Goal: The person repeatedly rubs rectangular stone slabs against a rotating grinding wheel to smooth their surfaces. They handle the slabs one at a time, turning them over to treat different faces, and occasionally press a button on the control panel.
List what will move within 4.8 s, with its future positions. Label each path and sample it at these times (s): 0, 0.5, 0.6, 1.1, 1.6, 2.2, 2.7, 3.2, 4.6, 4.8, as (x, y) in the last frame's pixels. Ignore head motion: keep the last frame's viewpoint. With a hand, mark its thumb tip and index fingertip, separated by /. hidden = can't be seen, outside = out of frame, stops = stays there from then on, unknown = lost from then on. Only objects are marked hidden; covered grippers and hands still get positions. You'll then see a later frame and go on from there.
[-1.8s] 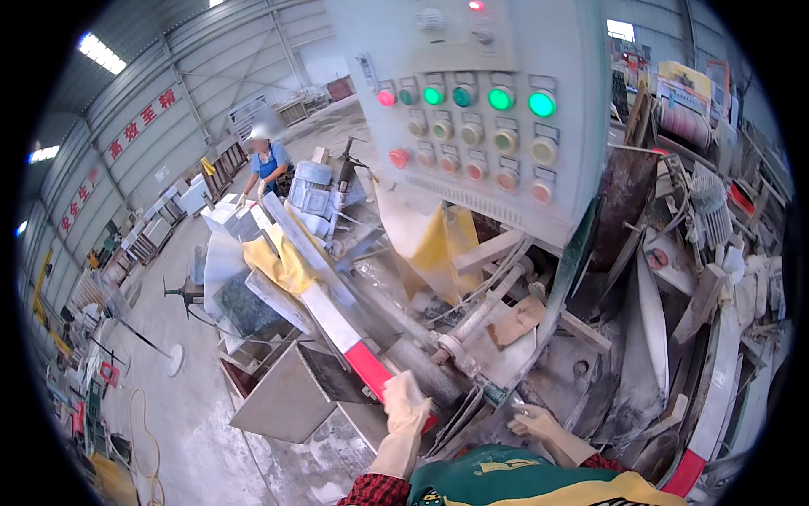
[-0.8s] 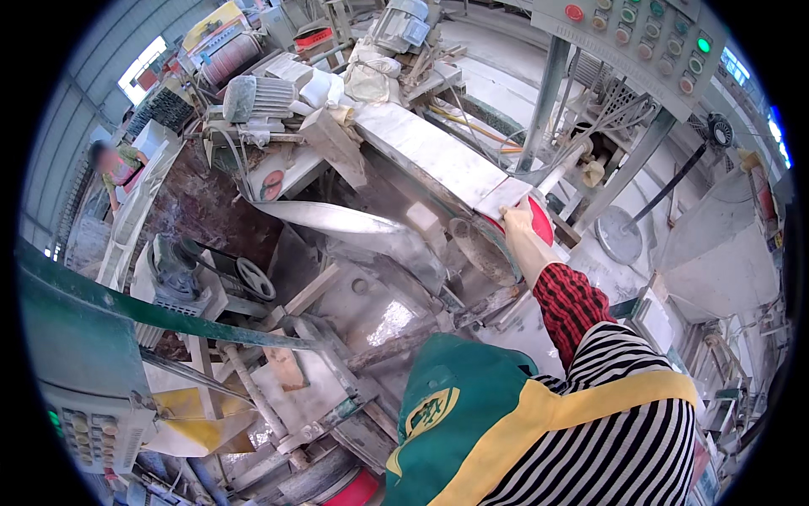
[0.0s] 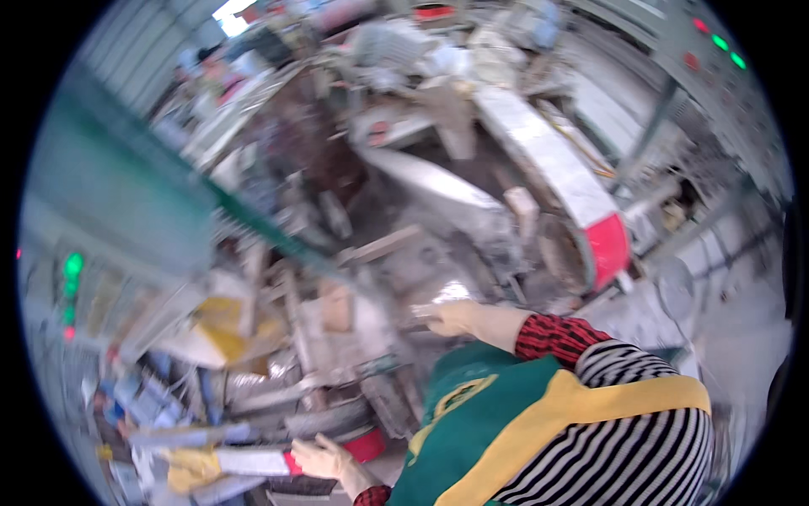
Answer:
white rectangular stone slab: hidden hidden hidden hidden hidden (217, 502) (217, 502) (217, 502) (264, 501) outside
left hand: (317, 438)/(292, 442) (301, 438)/(278, 443) (300, 432)/(278, 438) (302, 439)/(282, 445) (305, 439)/(286, 446) (249, 480)/(235, 492) (293, 439)/(277, 446) (299, 447)/(280, 454) (314, 434)/(297, 436) (331, 442)/(311, 438)
right hand: (430, 327)/(417, 315) (231, 211)/(228, 166) (232, 205)/(229, 162) (232, 214)/(228, 176) (234, 211)/(229, 175) (232, 199)/(226, 165) (237, 211)/(230, 176) (229, 220)/(221, 185) (310, 233)/(306, 202) (396, 313)/(393, 308)

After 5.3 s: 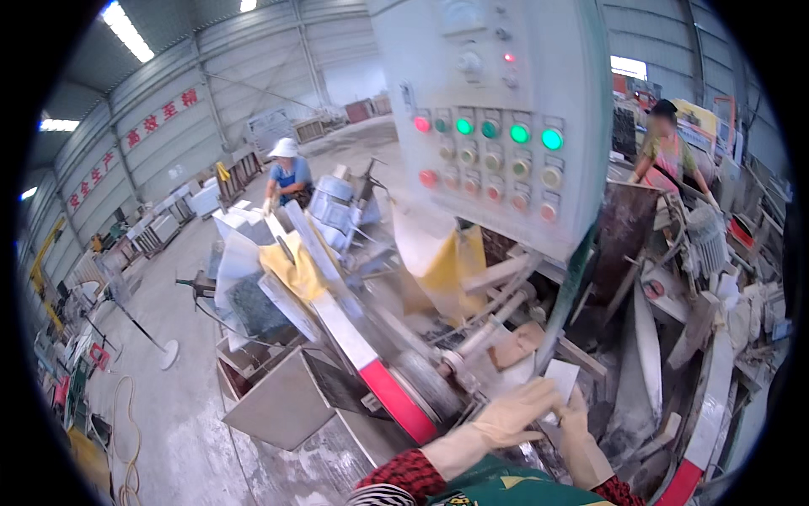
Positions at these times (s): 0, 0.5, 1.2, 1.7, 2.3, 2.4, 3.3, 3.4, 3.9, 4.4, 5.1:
white rectangular stone slab: (557, 385) (687, 431) (624, 415) (645, 410) (696, 460) (696, 460) (695, 467) (695, 467) hidden hidden hidden
white rectangular stone slab: hidden hidden hidden hidden hidden hidden hidden hidden (366, 364) (409, 390) (659, 437)
left hand: (530, 427)/(549, 389) (409, 396)/(387, 376) (410, 402)/(390, 385) (388, 375)/(382, 363) (398, 390)/(394, 376) (396, 391)/(392, 376) (389, 365)/(362, 353) (394, 365)/(368, 352) (395, 371)/(375, 356) (434, 403)/(421, 383) (386, 384)/(377, 372)
right hand: (552, 405)/(563, 381) (676, 437)/(684, 432) (624, 424)/(632, 412) (615, 418)/(630, 409) (677, 467)/(689, 476) (674, 467)/(684, 475) (608, 423)/(616, 412) (579, 428)/(584, 413) (545, 439)/(544, 434) (495, 414)/(489, 410) (647, 453)/(664, 449)

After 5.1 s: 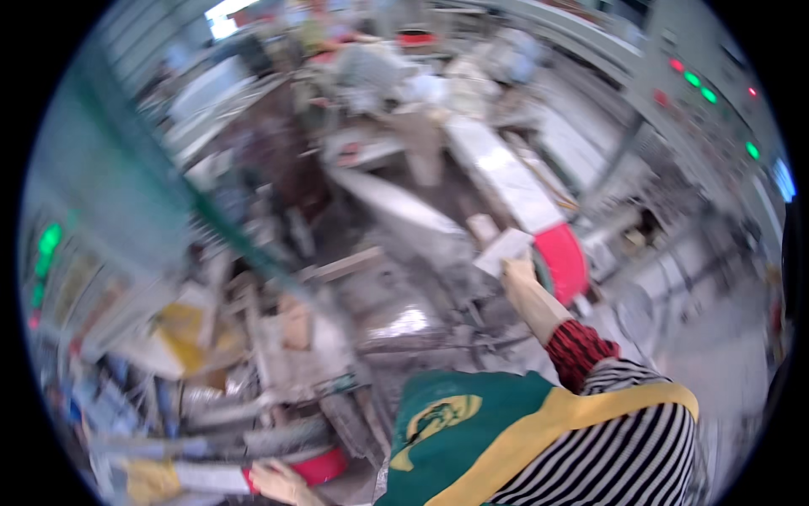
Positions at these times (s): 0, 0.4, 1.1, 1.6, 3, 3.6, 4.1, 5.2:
white rectangular stone slab: (503, 252) (569, 243) (570, 245) (556, 249) hidden hidden hidden hidden
white rectangular stone slab: hidden hidden hidden hidden (225, 489) (225, 489) (225, 489) (261, 460)
left hand: (269, 455)/(255, 455) (270, 450)/(255, 448) (276, 450)/(254, 452) (249, 444)/(230, 450) (256, 439)/(239, 446) (260, 440)/(244, 446) (265, 439)/(250, 445) (280, 433)/(273, 440)
right hand: (508, 265)/(520, 247) (563, 250)/(577, 246) (565, 249)/(579, 245) (371, 279)/(365, 242) (319, 230)/(316, 203) (325, 230)/(323, 207) (322, 227)/(319, 206) (382, 292)/(377, 279)

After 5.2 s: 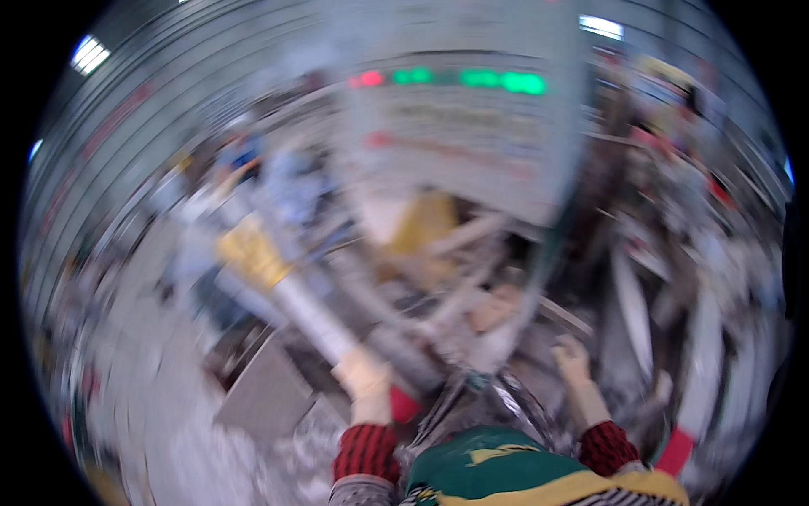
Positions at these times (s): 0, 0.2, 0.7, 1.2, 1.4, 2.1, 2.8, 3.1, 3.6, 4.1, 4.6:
white rectangular stone slab: (355, 368) (348, 378) (615, 376) (681, 427) (675, 424) (682, 428) hidden hidden hidden hidden hidden
white rectangular stone slab: hidden hidden hidden hidden hidden hidden (324, 349) (331, 357) (440, 372) (638, 396) (676, 438)
left hand: (381, 366)/(368, 364) (363, 382)/(353, 362) (563, 412)/(586, 372) (369, 357)/(374, 341) (359, 360)/(349, 347) (361, 346)/(344, 329) (358, 354)/(333, 343) (363, 362)/(339, 350) (453, 394)/(439, 361) (436, 356)/(435, 329) (348, 353)/(347, 340)
right hand: (556, 350)/(561, 338) (542, 410)/(546, 402) (576, 386)/(590, 368) (668, 434)/(680, 439) (666, 431)/(676, 437) (630, 383)/(636, 372) (476, 395)/(469, 384) (522, 419)/(516, 411) (541, 415)/(534, 416) (613, 402)/(637, 395) (663, 440)/(675, 446)

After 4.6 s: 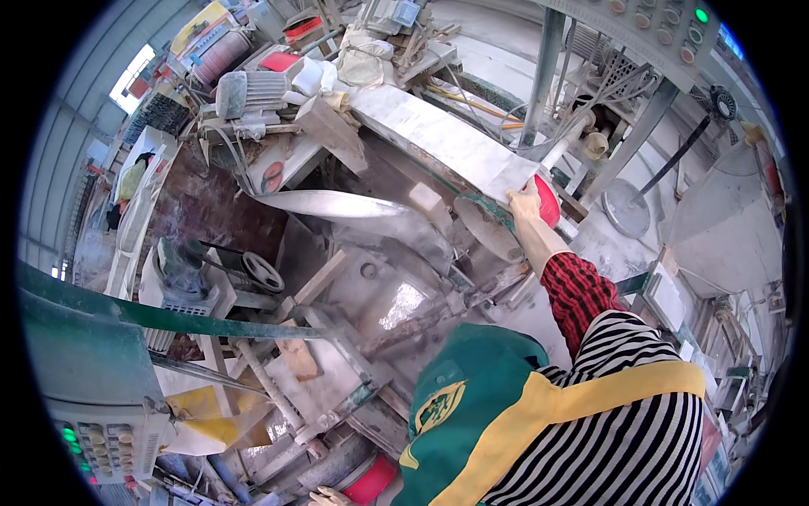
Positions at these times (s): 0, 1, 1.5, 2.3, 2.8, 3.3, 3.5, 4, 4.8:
white rectangular stone slab: hidden hidden outside outside (333, 444) (451, 229) (519, 190) stops
left hand: (323, 489)/(311, 488) (312, 496)/(298, 505) (312, 489)/(306, 500) (322, 493)/(311, 498) (360, 433)/(324, 429) (314, 471)/(292, 470) (325, 488)/(312, 487) stops
right hand: (508, 191)/(524, 174) (384, 352)/(362, 342) (405, 330)/(393, 326) (442, 320)/(431, 311) (369, 400)/(355, 392) (453, 242)/(458, 212) (521, 201)/(532, 181) (521, 197)/(534, 185) (449, 217)/(445, 202)

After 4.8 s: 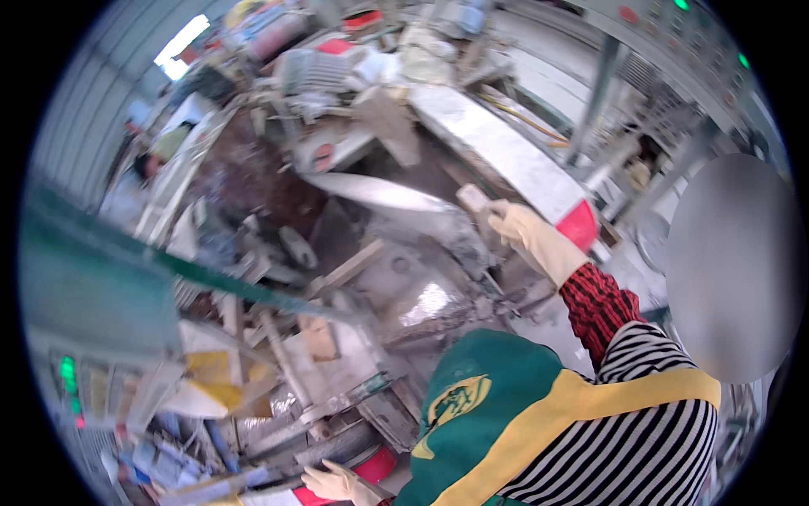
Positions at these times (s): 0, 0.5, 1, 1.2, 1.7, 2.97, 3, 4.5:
white rectangular stone slab: hidden outside outside outside (285, 503) (392, 343) (405, 325) (564, 207)
left hand: (325, 464)/(306, 471) (319, 467)/(311, 473) (315, 462)/(314, 468) (317, 464)/(314, 471) (297, 474)/(283, 491) (393, 401)/(366, 386) (385, 408)/(360, 393) (316, 468)/(308, 474)
right hand: (496, 221)/(492, 206) (435, 325)/(432, 320) (423, 315)/(415, 307) (423, 331)/(414, 323) (466, 306)/(462, 299) (404, 351)/(392, 342) (420, 336)/(408, 322) (559, 216)/(580, 209)

